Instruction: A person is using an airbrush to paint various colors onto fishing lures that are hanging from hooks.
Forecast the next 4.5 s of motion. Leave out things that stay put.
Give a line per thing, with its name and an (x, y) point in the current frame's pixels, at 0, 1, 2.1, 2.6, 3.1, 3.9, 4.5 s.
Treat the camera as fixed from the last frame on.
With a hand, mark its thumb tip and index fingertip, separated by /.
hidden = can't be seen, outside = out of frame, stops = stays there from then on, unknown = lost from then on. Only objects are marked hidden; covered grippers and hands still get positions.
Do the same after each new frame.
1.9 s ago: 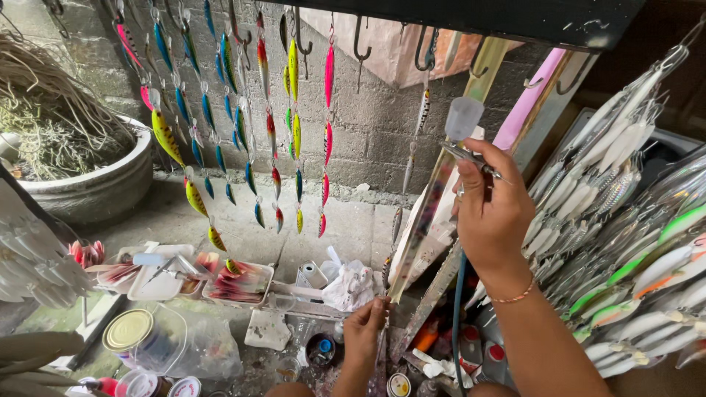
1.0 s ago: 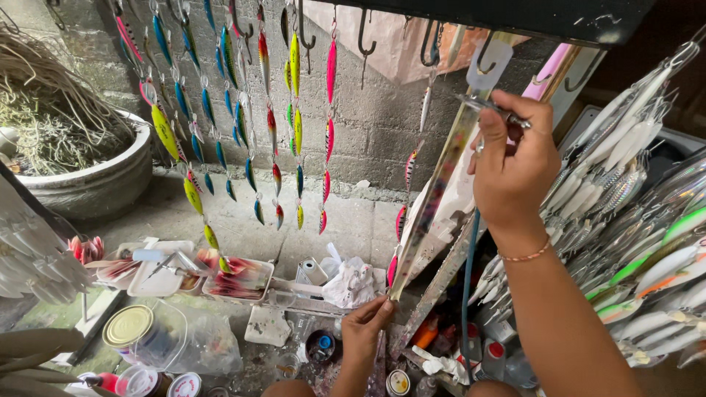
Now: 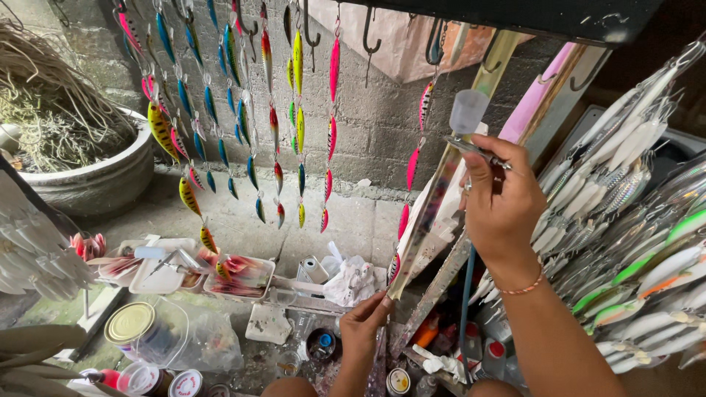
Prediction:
silver airbrush with plastic cup: (474, 150) (484, 127) (501, 99) (491, 117) (478, 142) (501, 96) (500, 104)
right hand: (473, 166)/(479, 149) (487, 146)/(498, 138) (505, 110)/(505, 94) (493, 131)/(507, 123) (479, 159)/(490, 150) (505, 108)/(514, 97) (499, 118)/(511, 106)

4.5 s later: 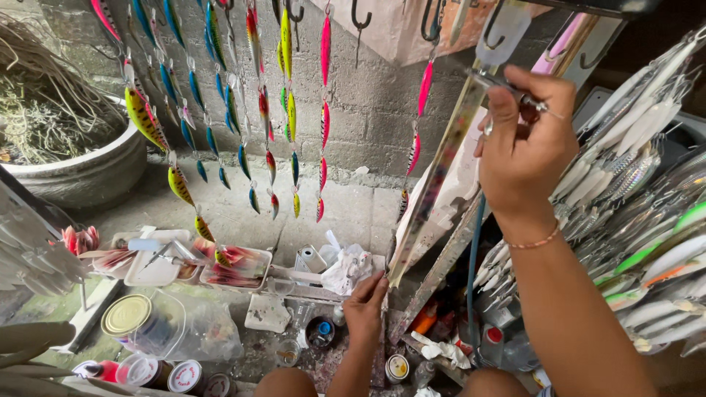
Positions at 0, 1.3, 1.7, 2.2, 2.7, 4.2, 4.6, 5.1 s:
silver airbrush with plastic cup: (501, 85) (476, 172) (457, 210) (467, 205) (473, 179) (460, 206) (464, 196) (476, 171)
left hand: (388, 289)/(383, 277) (400, 296)/(394, 284) stops
right hand: (500, 100)/(513, 86) (477, 191)/(481, 175) (457, 228)/(466, 217) (466, 222)/(472, 210) (474, 198)/(486, 188) (460, 222)/(469, 212) (464, 214)/(476, 207) (474, 185)/(483, 171)

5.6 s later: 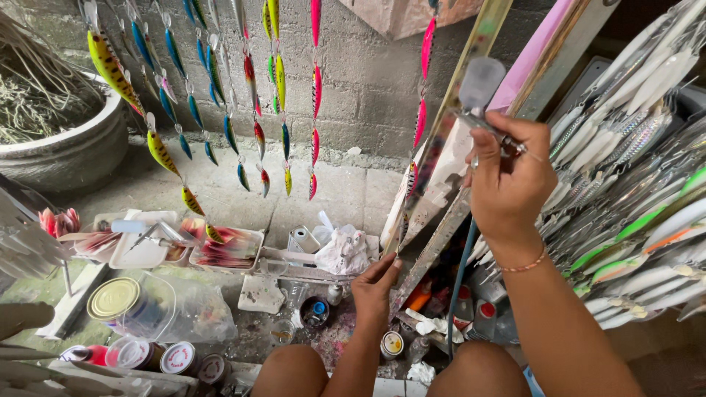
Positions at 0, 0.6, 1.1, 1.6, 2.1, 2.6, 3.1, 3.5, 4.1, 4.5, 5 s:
silver airbrush with plastic cup: (483, 127) (487, 129) (470, 161) (462, 179) (452, 185) (461, 192) (461, 202) (451, 231) (452, 231) (461, 212) (463, 193)
right hand: (482, 142)/(496, 131) (486, 145)/(497, 135) (470, 177)/(482, 170) (463, 194)/(469, 181) (453, 203)/(458, 188) (463, 208)/(465, 193) (462, 211)/(471, 206) (453, 239)/(456, 231) (456, 241)/(457, 231) (464, 224)/(473, 215) (467, 203)/(471, 193)

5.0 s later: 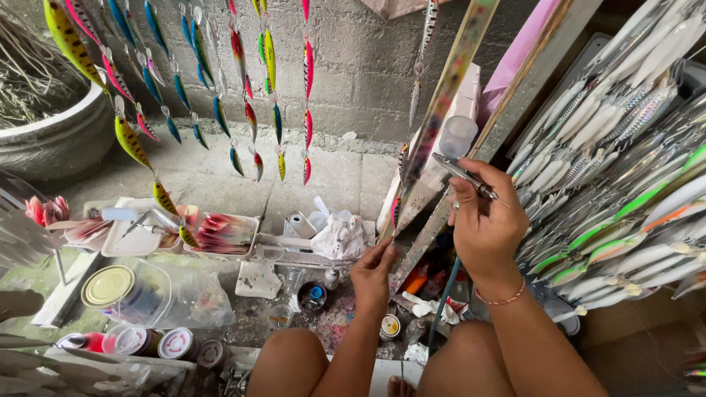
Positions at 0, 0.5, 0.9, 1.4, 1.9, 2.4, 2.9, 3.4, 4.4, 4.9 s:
silver airbrush with plastic cup: (460, 172) (453, 186) (443, 213) (450, 200) (457, 157) (464, 171) (456, 188) (443, 212) (422, 156) (363, 221)
string of pink striped lures: (414, 107) (412, 105) (410, 105) (410, 104) (414, 104) (416, 104) (415, 103) (410, 106) (401, 102) (372, 136)
left hand: (397, 252)/(392, 242) (402, 252)/(393, 242) (395, 252)/(389, 242) (398, 252)/(390, 243) (395, 252)/(388, 241) (398, 252)/(388, 243) (393, 250)/(386, 241) (389, 252)/(381, 240) (369, 259)/(359, 251) (325, 257)/(332, 252)
right hand: (464, 182)/(469, 172) (453, 194)/(462, 190) (443, 220)/(448, 213) (452, 211)/(462, 205) (458, 162)/(464, 156) (465, 182)/(475, 176) (457, 197)/(468, 192) (441, 219)/(445, 213) (421, 170)/(430, 167) (357, 225)/(362, 221)

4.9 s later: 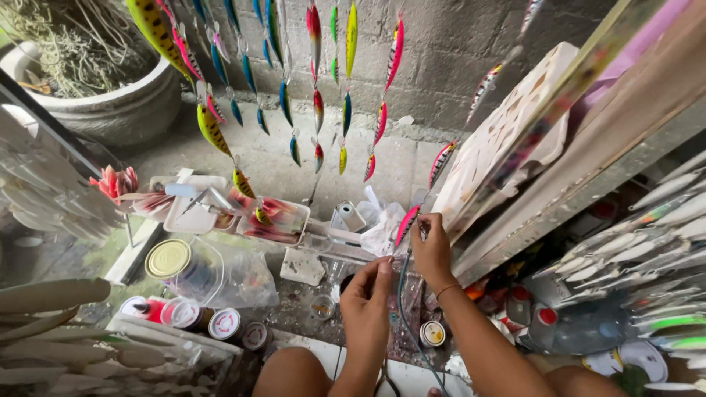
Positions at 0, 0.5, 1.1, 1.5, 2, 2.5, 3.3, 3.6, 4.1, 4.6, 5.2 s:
silver airbrush with plastic cup: (422, 227) (522, 242) (538, 340) (540, 301) (543, 285) (544, 289) (550, 291) (536, 310) (531, 314) (537, 309) (544, 305)
string of pink striped lures: (455, 138) (499, 105) (505, 108) (506, 114) (509, 118) (510, 117) (505, 116) stops
left hand: (385, 273)/(392, 266) (446, 282)/(437, 270) (461, 297)/(450, 283) (471, 296)/(451, 281) (471, 294)/(450, 279) (471, 295)/(453, 279) (462, 291)/(459, 279) (459, 288)/(464, 282) (454, 286)/(467, 283) (448, 283)/(469, 289) (446, 281)/(468, 291)
right hand: (415, 231)/(422, 227) (525, 259)/(541, 233) (541, 361)/(546, 332) (544, 322)/(550, 305) (550, 302)/(555, 287) (548, 308)/(556, 295) (552, 308)/(564, 296) (536, 324)/(545, 313) (536, 329)/(541, 316) (536, 323)/(550, 316) (545, 322)/(558, 314)

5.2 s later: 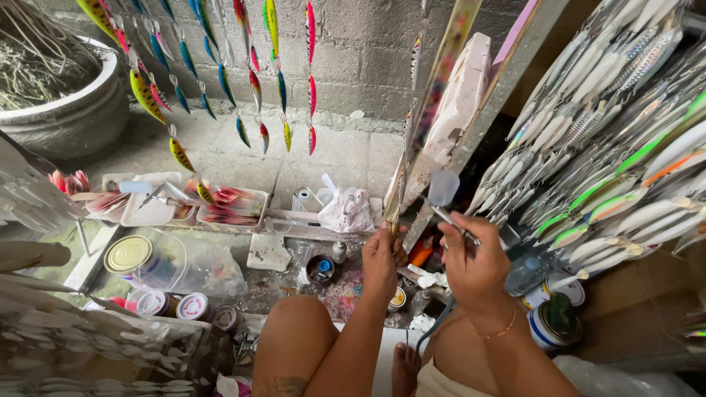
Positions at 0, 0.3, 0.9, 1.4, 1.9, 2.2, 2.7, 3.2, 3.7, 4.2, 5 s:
silver airbrush with plastic cup: (446, 216) (447, 208) (448, 204) (443, 228) (441, 232) (453, 191) (441, 206) (424, 220) (376, 187) hidden hidden
string of pink striped lures: (413, 86) (416, 86) (414, 85) (415, 86) (418, 85) (417, 87) (417, 88) (406, 104) (385, 98) (377, 100) (378, 84)
left hand: (385, 227)/(405, 234) (387, 228)/(407, 235) (399, 232)/(398, 226) (405, 232)/(397, 227) (399, 233)/(393, 223) (407, 231)/(394, 224) (400, 229)/(391, 223) (395, 232)/(385, 227) (356, 232)/(346, 228) (335, 230)/(324, 226) (325, 227)/(328, 223)
right hand: (448, 228)/(456, 221) (448, 220)/(457, 211) (449, 214)/(458, 207) (446, 239)/(453, 229) (445, 249)/(447, 234) (456, 203)/(463, 195) (441, 218)/(450, 211) (430, 240)/(436, 226) (372, 190)/(376, 186) (355, 215)/(360, 209) (370, 254)/(372, 266)

